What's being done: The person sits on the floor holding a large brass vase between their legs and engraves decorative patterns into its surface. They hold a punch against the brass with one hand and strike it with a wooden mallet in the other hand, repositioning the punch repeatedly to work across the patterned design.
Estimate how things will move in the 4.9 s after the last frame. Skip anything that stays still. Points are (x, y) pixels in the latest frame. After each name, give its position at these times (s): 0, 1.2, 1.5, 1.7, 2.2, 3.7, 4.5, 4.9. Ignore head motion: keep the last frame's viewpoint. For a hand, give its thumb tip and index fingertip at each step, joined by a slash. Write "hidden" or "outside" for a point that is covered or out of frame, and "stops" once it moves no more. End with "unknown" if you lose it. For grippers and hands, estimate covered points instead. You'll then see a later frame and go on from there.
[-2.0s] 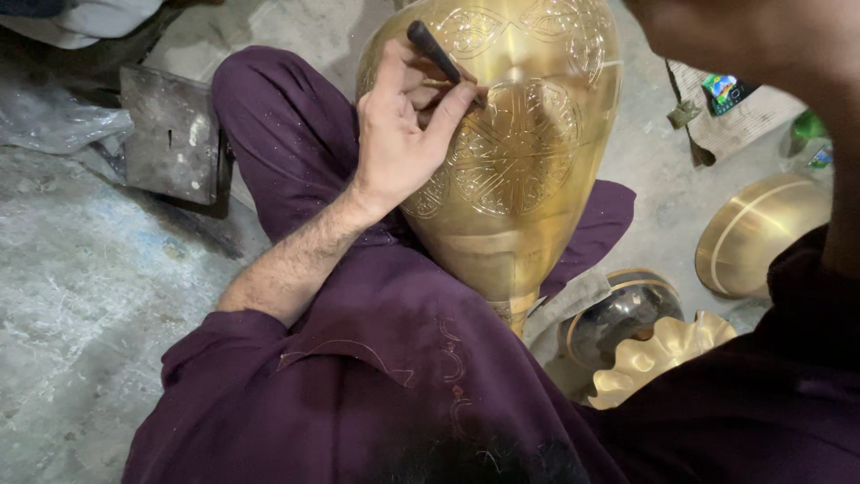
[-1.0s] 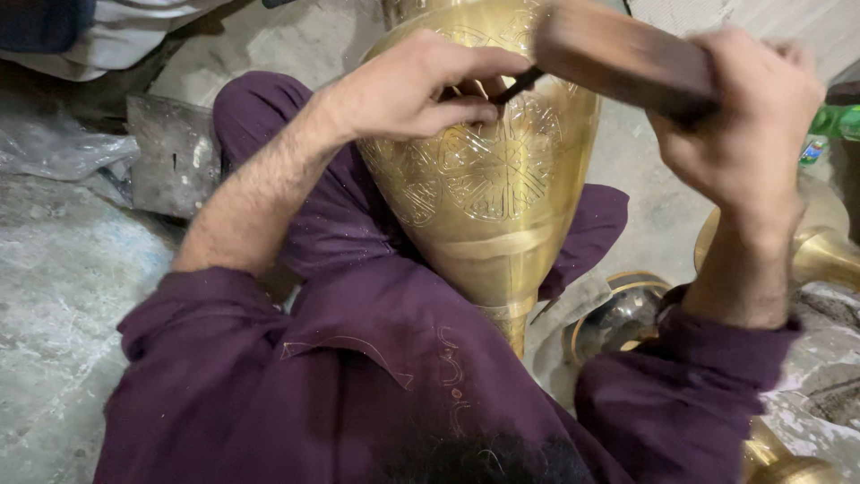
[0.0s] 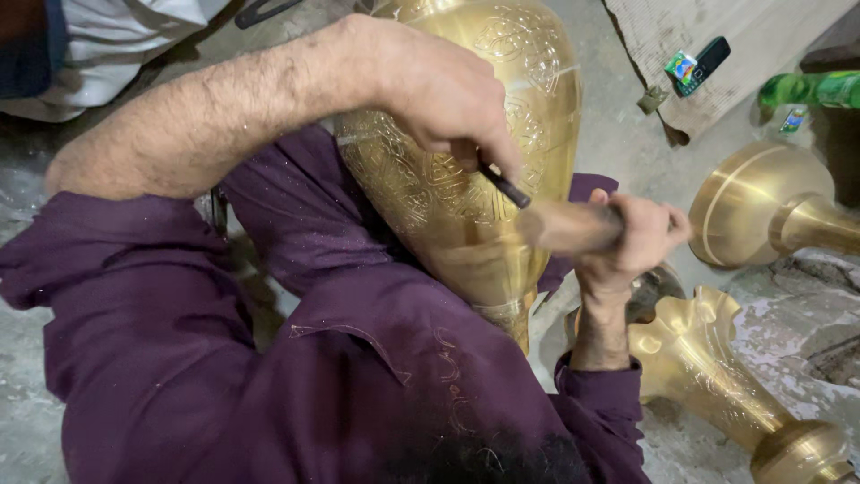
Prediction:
dark metal punch: (500, 183) (510, 112) (509, 112) (516, 116) (507, 113) (441, 85) (449, 89) (454, 92)
wooden mallet: (571, 226) (601, 129) (702, 108) (690, 124) (616, 119) (561, 74) hidden hidden
left hand: (463, 161)/(509, 189) (475, 134)/(527, 98) (476, 132)/(523, 94) (481, 134)/(532, 100) (478, 130)/(521, 87) (445, 111)/(434, 59) (454, 118)/(444, 71) (453, 117)/(446, 74)
right hand: (598, 199)/(626, 205) (615, 149)/(636, 129) (631, 143)/(667, 120) (620, 145)/(655, 122) (624, 136)/(652, 110) (607, 105)/(632, 68) (650, 23)/(663, 50) (649, 40)/(652, 59)

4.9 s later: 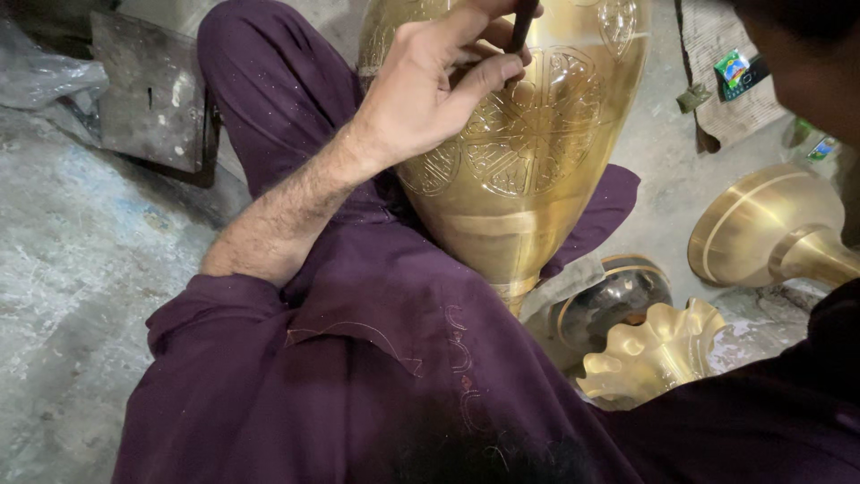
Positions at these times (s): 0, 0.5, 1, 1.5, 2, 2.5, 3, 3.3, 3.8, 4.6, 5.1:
dark metal punch: (520, 30) (473, 32) (476, 57) (526, 53) (586, 47) (578, 121) (586, 77) outside outside outside (612, 31)
wooden mallet: hidden hidden outside (481, 12) (648, 115) (650, 186) (716, 143) (803, 100) (639, 73) (687, 63) (719, 57)
left hand: (510, 62)/(516, 4) (489, 69)/(478, 24) (489, 77)/(473, 48) (485, 90)/(480, 67) (543, 81)/(606, 27) (532, 123)/(593, 126) (537, 94)/(600, 64) (530, 35)/outside (542, 16)/outside (554, 26)/outside (573, 59)/(635, 7)
right hand: (742, 18)/(735, 42) (744, 35)/(746, 49) outside (686, 22)/outside (640, 161)/(683, 129) (640, 187)/(682, 182) (678, 146)/(728, 134) (693, 135)/(746, 116) (649, 128)/(690, 89) (704, 45)/(727, 43) (719, 119)/(766, 94)

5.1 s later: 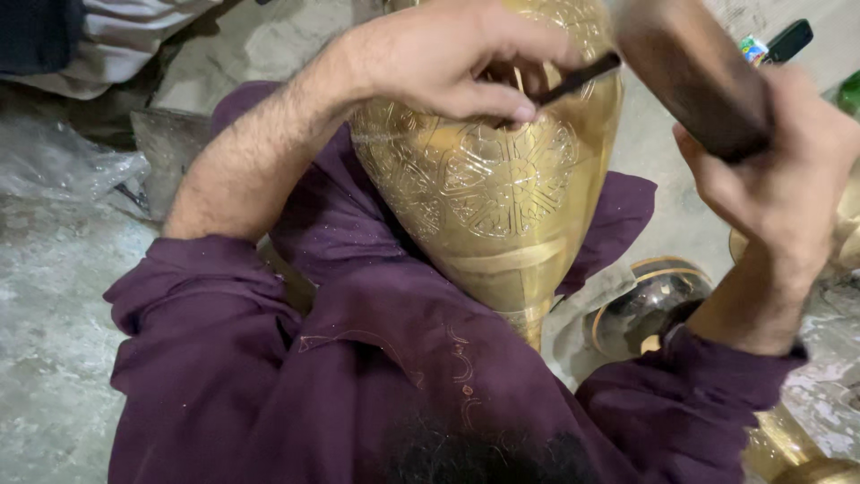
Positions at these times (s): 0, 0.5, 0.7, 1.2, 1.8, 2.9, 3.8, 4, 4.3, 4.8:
dark metal punch: (564, 86) (571, 152) (579, 157) (559, 185) (578, 151) (570, 93) (438, 84) (441, 83) (471, 75) (491, 63)
wooden mallet: (696, 78) (779, 255) (655, 192) (701, 295) (735, 257) (728, 123) hidden hidden hidden outside
left hand: (531, 115)/(583, 62) (521, 161)/(587, 159) (527, 163)/(594, 167) (513, 172)/(567, 202) (526, 154)/(585, 165) (528, 113)/(589, 84) (463, 106)/(434, 63) (466, 103)/(445, 72) (478, 93)/(462, 58) (493, 92)/(488, 35)
right hand: (706, 139)/(750, 112) (652, 220)/(697, 207) (621, 229)/(661, 209) (623, 229)/(664, 233) (639, 221)/(680, 223) (683, 158)/(736, 129) (678, 56)/(683, 39) (683, 48)/(691, 36) (699, 37)/(713, 34) (719, 7)/(736, 18)

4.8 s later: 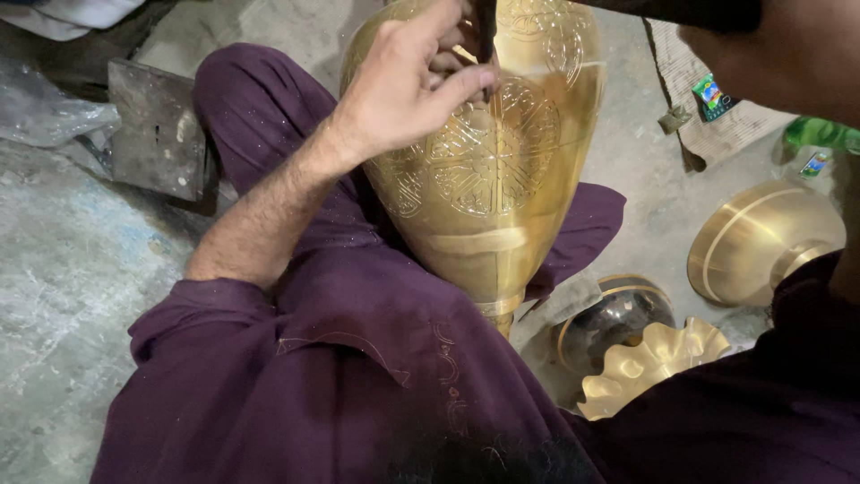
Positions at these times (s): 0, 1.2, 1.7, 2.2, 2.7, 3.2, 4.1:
dark metal punch: (485, 38) (502, 9) (543, 18) (523, 15) (457, 34) (444, 42) (509, 27)
wooden mallet: (679, 11) (741, 26) (682, 59) outside outside outside outside
left hand: (484, 66)/(484, 10) (498, 44)/outside (512, 61)/(554, 15) (497, 60)/outside (463, 69)/(450, 20) (460, 73)/(448, 34) (498, 69)/(515, 4)
right hand: (685, 18)/(698, 31) (681, 104)/(742, 45) (658, 139)/(698, 97) (711, 48)/(725, 24) (698, 24)/(709, 12) (663, 20)/(677, 3) (681, 25)/outside

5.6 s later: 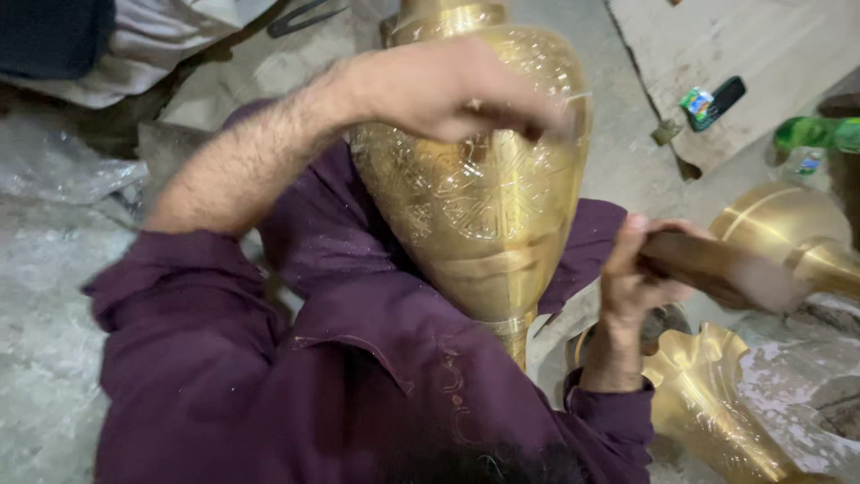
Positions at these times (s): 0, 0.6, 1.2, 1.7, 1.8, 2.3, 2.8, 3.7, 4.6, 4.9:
dark metal punch: (517, 118) (450, 97) (493, 101) (531, 159) (530, 172) (516, 204) (524, 164) (516, 153) (487, 118) (451, 115)
wooden mallet: (719, 269) (610, 83) (671, 96) (642, 203) (672, 244) (586, 259) (663, 229) (585, 171) (619, 122) (627, 87)
left hand: (494, 135)/(545, 136) (453, 125)/(437, 60) (478, 130)/(499, 79) (498, 167)/(560, 153) (493, 174)/(551, 171) (479, 191)/(527, 214) (485, 170)/(546, 162) (483, 166)/(536, 135) (465, 142)/(487, 100) (450, 144)/(442, 94)
right hand: (626, 216)/(656, 216) (625, 138)/(641, 108) (635, 119)/(666, 91) (607, 214)/(638, 207) (596, 223)/(622, 223) (582, 255)/(610, 257) (585, 238)/(619, 225) (589, 219)/(620, 195) (634, 168)/(658, 146) (636, 140)/(655, 112)

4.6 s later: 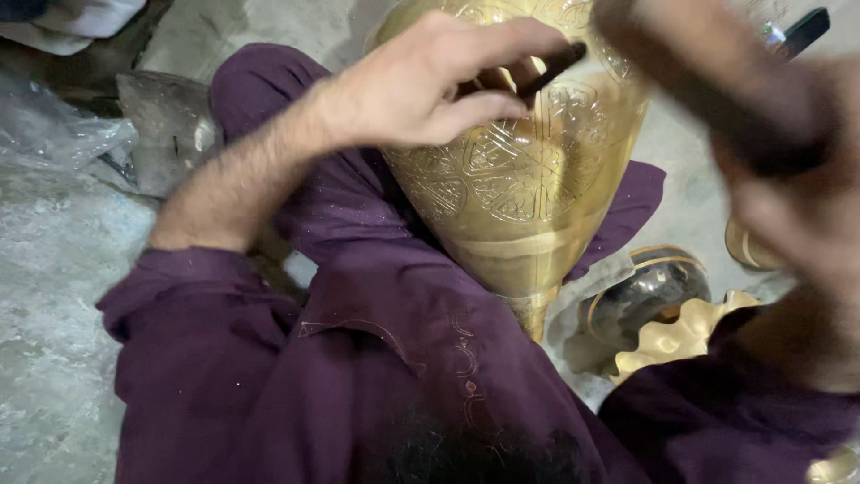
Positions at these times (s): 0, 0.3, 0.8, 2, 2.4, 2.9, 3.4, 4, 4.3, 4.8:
dark metal punch: (546, 75) (496, 69) (458, 80) (588, 152) (626, 71) (621, 95) (625, 98) (625, 64) (564, 28) (506, 40)
wooden mallet: (712, 78) (726, 27) (710, 24) (639, 179) (738, 177) (653, 160) (797, 184) (761, 73) (854, 4) (622, 2)
left hand: (513, 105)/(550, 51) (492, 105)/(488, 41) (478, 108)/(456, 69) (537, 160)/(617, 163) (572, 109)/(662, 76) (562, 116)/(638, 93) (569, 119)/(642, 92) (577, 105)/(644, 45) (546, 75)/outside (515, 74)/(502, 14)
right hand: (722, 139)/(763, 112) (724, 98)/(759, 63) (717, 95)/(748, 57) (626, 218)/(663, 200) (651, 205)/(705, 188) (644, 202)/(686, 178) (708, 190)/(771, 166) (742, 138)/(781, 112) (746, 77)/(775, 49) (723, 31)/(749, 3)

